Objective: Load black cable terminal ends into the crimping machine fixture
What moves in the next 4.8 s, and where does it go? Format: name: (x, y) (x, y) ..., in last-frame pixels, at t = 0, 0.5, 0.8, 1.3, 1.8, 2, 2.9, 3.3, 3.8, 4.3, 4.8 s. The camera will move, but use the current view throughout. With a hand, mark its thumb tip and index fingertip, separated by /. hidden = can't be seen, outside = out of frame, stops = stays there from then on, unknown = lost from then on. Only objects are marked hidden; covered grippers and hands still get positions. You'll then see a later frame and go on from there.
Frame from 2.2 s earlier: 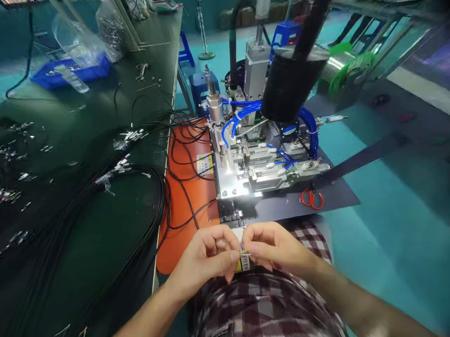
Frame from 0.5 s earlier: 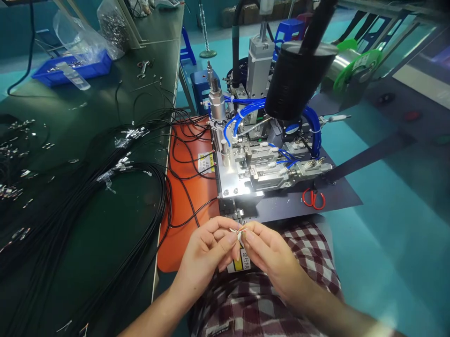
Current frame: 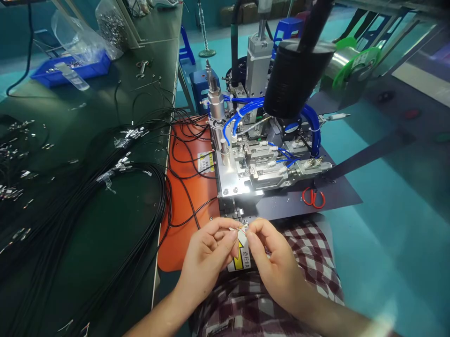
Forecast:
black cable with stripped wire ends: (239, 229) (239, 232) (237, 231) (237, 229) (240, 231) (239, 233) (237, 244) (238, 238) (234, 230) stops
left hand: (241, 229)/(243, 229) (242, 235)/(240, 233) (239, 230)/(238, 231) (240, 229)/(240, 229) (240, 232)/(240, 235) (239, 232)/(239, 235) (241, 244)/(235, 244) (241, 237)/(234, 243) (234, 226)/(233, 233) (237, 228)/(235, 237) (237, 229)/(236, 237)
right hand: (250, 232)/(247, 242) (249, 237)/(248, 248) (240, 228)/(243, 244) (247, 239)/(243, 247) (249, 228)/(250, 241) (245, 225)/(250, 237) (238, 236)/(243, 241) (237, 228)/(244, 235) (231, 231)/(235, 244) (239, 225)/(243, 234) (245, 230)/(249, 242)

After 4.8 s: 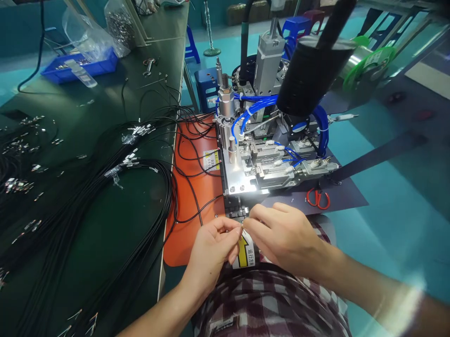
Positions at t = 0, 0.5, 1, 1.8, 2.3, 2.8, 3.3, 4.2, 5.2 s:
right hand: (252, 227)/(255, 239) (250, 222)/(253, 230) (251, 220)/(252, 230) (252, 226)/(251, 234) (251, 226)/(246, 234) (250, 228)/(249, 236) (245, 226)/(243, 228) (246, 228)/(247, 236) (245, 230)/(248, 236)

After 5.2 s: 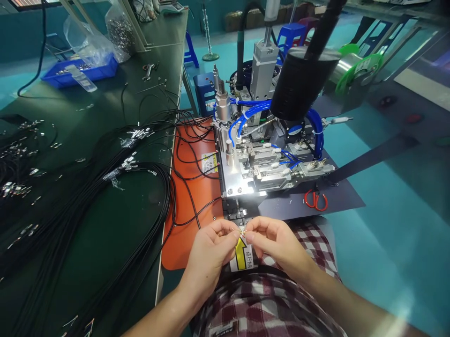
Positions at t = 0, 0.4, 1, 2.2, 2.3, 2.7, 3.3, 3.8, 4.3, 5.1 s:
black cable with stripped wire ends: (241, 231) (241, 229) (245, 226) (243, 213) (243, 213) (243, 211) (244, 211) (246, 210) (247, 221) (241, 227)
left hand: (244, 229)/(239, 236) (245, 229)/(238, 236) (244, 228)/(247, 231) (233, 220)/(245, 216) (234, 221)/(246, 217) (231, 219)/(243, 212) (233, 218)/(244, 212) (234, 218)/(246, 210) (247, 223)/(250, 230) (245, 221)/(243, 230)
right hand: (243, 232)/(246, 238) (241, 228)/(246, 236) (248, 220)/(252, 229) (247, 210)/(252, 219) (247, 210)/(252, 219) (248, 208)/(251, 214) (250, 208)/(250, 214) (249, 207)/(250, 215) (253, 221)/(252, 227) (242, 231)/(244, 240)

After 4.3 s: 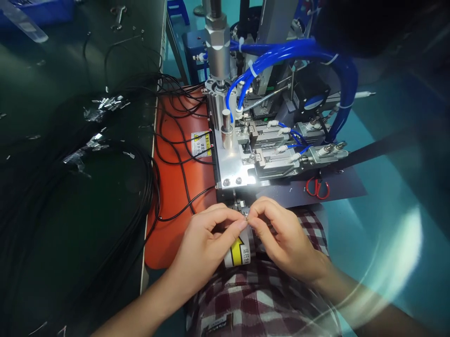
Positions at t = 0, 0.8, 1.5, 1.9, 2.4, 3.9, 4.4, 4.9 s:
black cable with stripped wire ends: (245, 219) (237, 226) (241, 223) (242, 224) (235, 232) (240, 226) (241, 206) (241, 203)
left hand: (246, 222)/(249, 230) (243, 219)/(240, 229) (246, 223)/(242, 232) (246, 225)/(243, 231) (243, 237)/(239, 240) (241, 228)/(244, 231) (230, 217)/(243, 212) (227, 214)/(241, 207)
right hand: (253, 219)/(252, 226) (239, 231)/(241, 241) (243, 219)/(247, 229) (247, 220)/(247, 230) (246, 223)/(249, 234) (246, 219)/(249, 229) (246, 203)/(251, 212) (245, 200)/(248, 209)

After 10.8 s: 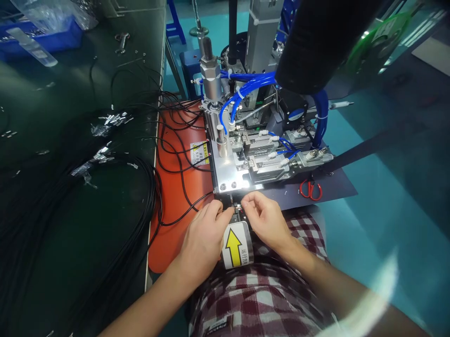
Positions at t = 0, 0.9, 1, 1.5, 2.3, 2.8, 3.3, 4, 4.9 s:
black cable with stripped wire ends: (236, 208) (238, 208) (239, 207) (238, 207) (237, 206) (239, 204) (240, 205) (238, 207) (208, 212)
left hand: (222, 220)/(233, 212) (223, 221)/(235, 209) (224, 221)/(235, 209) (224, 220)/(235, 208) (223, 221)/(235, 209) (224, 220)/(238, 207) (224, 220)/(238, 206) (224, 222)/(236, 210) (198, 219)/(209, 212)
right hand: (243, 202)/(242, 208) (242, 210)/(242, 216) (244, 209)/(245, 214) (247, 206)/(246, 212) (242, 203)/(243, 209) (240, 201)/(249, 212) stops

